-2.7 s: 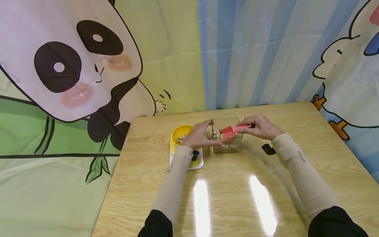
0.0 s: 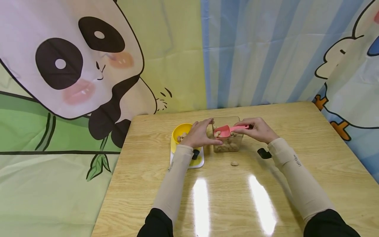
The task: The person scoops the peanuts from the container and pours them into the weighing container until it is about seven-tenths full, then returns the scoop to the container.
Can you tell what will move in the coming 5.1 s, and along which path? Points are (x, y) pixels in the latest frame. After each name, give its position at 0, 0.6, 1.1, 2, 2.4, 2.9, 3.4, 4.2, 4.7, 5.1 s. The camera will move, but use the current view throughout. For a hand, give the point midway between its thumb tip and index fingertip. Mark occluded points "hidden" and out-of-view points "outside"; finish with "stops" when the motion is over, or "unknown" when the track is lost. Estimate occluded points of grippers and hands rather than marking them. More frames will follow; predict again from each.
pink plastic scoop: (227, 130) (228, 129) (228, 127) (227, 117) (213, 112) (200, 121) (199, 123) (217, 118) (236, 118) (237, 121)
left hand: (217, 130) (216, 129) (194, 121) (182, 133) (182, 133) (183, 133) (183, 133) (183, 133) (183, 133) (185, 129)
right hand: (234, 130) (236, 128) (240, 126) (238, 116) (224, 111) (207, 119) (203, 123) (227, 116) (246, 117) (248, 119)

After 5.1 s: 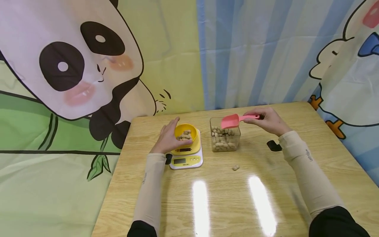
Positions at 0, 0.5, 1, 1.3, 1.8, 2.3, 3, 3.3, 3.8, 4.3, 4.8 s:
pink plastic scoop: (234, 120) (233, 123) (231, 127) (231, 129) (230, 131) (228, 132) (226, 132) (227, 130) (228, 130) (229, 128) (230, 127)
left hand: (184, 129) (207, 125) (215, 129) (215, 129) (215, 128) (215, 129) (216, 129) (215, 130) (214, 129) (209, 128) (197, 127)
right hand: (244, 118) (242, 121) (239, 125) (236, 127) (234, 129) (233, 131) (232, 131) (235, 129) (237, 127) (240, 126) (240, 125)

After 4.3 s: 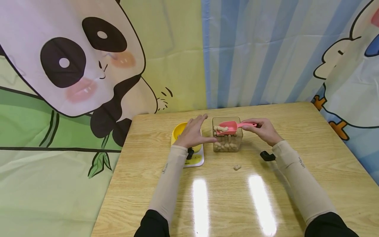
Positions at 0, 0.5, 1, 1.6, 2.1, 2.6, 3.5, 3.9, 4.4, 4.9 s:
pink plastic scoop: (232, 127) (232, 127) (229, 125) (228, 123) (227, 117) (217, 115) (199, 120) (198, 122) (201, 120) (217, 113)
left hand: (211, 127) (199, 126) (189, 127) (182, 132) unknown
right hand: (242, 125) (243, 125) (239, 124) (240, 122) (238, 117) (228, 114) (206, 118) (204, 120) (207, 117) (227, 110)

